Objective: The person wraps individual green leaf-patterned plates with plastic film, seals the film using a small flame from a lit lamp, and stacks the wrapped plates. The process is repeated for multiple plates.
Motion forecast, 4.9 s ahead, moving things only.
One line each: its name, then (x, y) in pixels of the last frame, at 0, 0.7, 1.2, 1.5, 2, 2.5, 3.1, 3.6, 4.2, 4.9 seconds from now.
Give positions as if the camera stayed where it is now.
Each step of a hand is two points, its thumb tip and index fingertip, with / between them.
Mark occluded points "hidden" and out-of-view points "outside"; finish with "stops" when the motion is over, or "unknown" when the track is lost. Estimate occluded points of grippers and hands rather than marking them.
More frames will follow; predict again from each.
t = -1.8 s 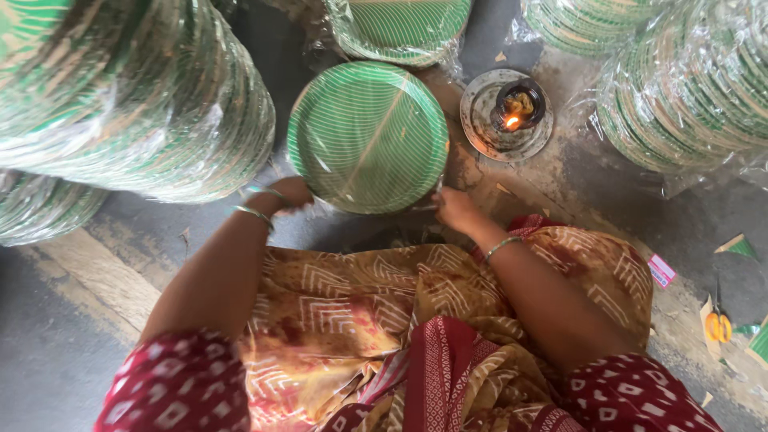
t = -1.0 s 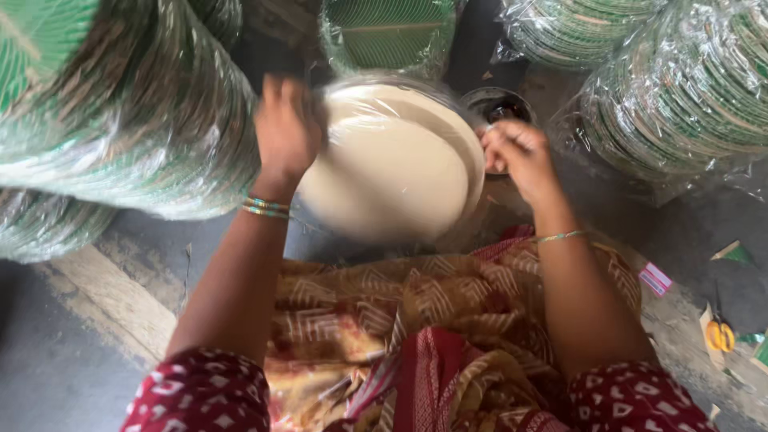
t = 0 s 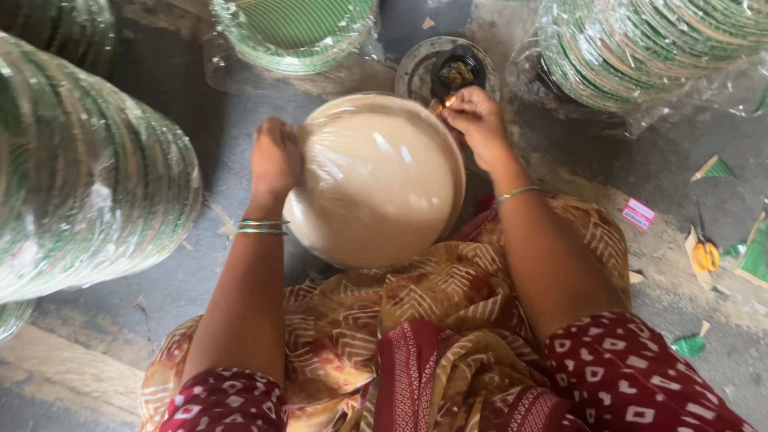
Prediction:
plastic-wrapped bundle of green leaf-patterned plates: (373, 180) (365, 247) (377, 188) (391, 178) (351, 177) outside outside hidden hidden hidden
plastic-wrapped bundle of green leaf-patterned plates: (295, 24) (295, 24) (295, 24) (295, 24) (295, 24) (295, 24) (295, 24) (295, 24) (323, 55) (290, 110)
left hand: (290, 126)/(288, 127) (372, 158)/(360, 141) (324, 208)/(310, 187) (349, 192)/(315, 172) (295, 178)/(272, 143) (71, 276)/(37, 277) (109, 166)/outside (257, 96)/(190, 47) (246, 3)/outside (174, 208)/(164, 171)
right hand: (451, 118)/(459, 108) (386, 159)/(381, 148) (458, 114)/(452, 113) (459, 110)/(455, 116) (450, 130)/(436, 116) (369, 210)/(362, 134) (339, 205)/(310, 167) (410, 169)/(398, 146) (428, 126)/(424, 119) (436, 140)/(435, 132)

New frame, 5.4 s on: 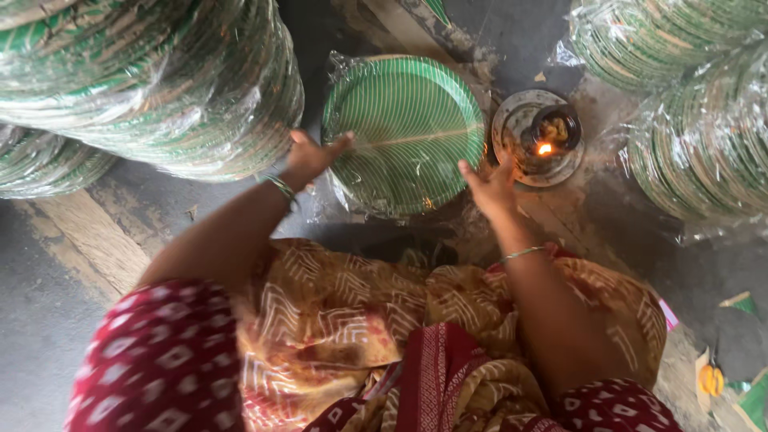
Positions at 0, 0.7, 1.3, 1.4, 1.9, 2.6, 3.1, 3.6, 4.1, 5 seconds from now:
plastic-wrapped bundle of green leaf-patterned plates: (403, 136) (404, 134) (503, 128) (486, 24) (426, 176) (426, 176) (433, 198) (463, 182) (441, 179) (398, 123)
left hand: (348, 142)/(297, 138) (349, 158)/(349, 173) (330, 56)/(320, 45) (342, 42)/(334, 35) (393, 94)/(391, 89) (411, 76)/(409, 77) (441, 109)/(432, 112) (396, 141)/(379, 145) (408, 154)/(370, 133) (334, 175)/(326, 141)
right hand: (462, 171)/(506, 157) (475, 180)/(468, 189) (533, 119)/(527, 122) (512, 107)/(505, 115) (511, 145)/(507, 145) (505, 171)/(518, 152) (446, 137)/(447, 127) (546, 143)/(539, 141) (520, 151)/(516, 153) (451, 188)/(460, 176)

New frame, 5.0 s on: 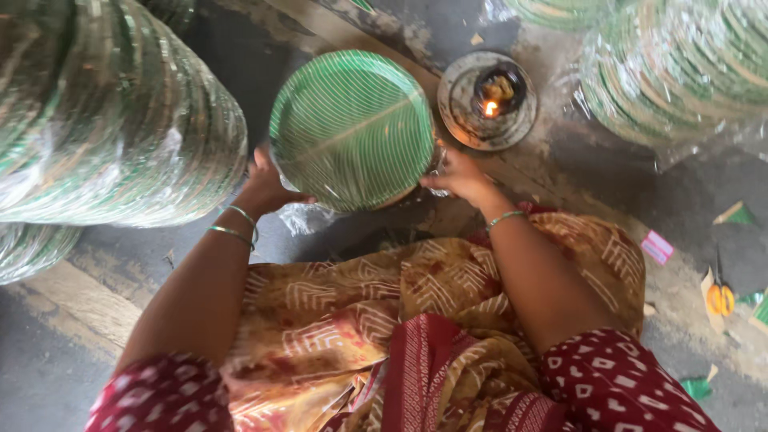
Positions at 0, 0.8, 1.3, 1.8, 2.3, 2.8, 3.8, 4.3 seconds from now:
plastic-wrapped bundle of green leaf-patterned plates: (352, 131) (443, 144) (371, 169) (404, 177) (373, 177) (362, 205) (363, 143) outside
left hand: (303, 198)/(288, 167) (228, 118)/(206, 82) (302, 95)/(290, 94) (339, 115)/(335, 116) (305, 86)/(306, 87) (358, 106)/(352, 105) (306, 118)/(274, 61) outside
right hand: (424, 179)/(432, 164) (482, 121)/(482, 131) (443, 107)/(439, 103) (476, 122)/(488, 121) (447, 152)/(456, 127) (383, 143)/(383, 135) (481, 135)/(475, 107) (147, 6)/outside

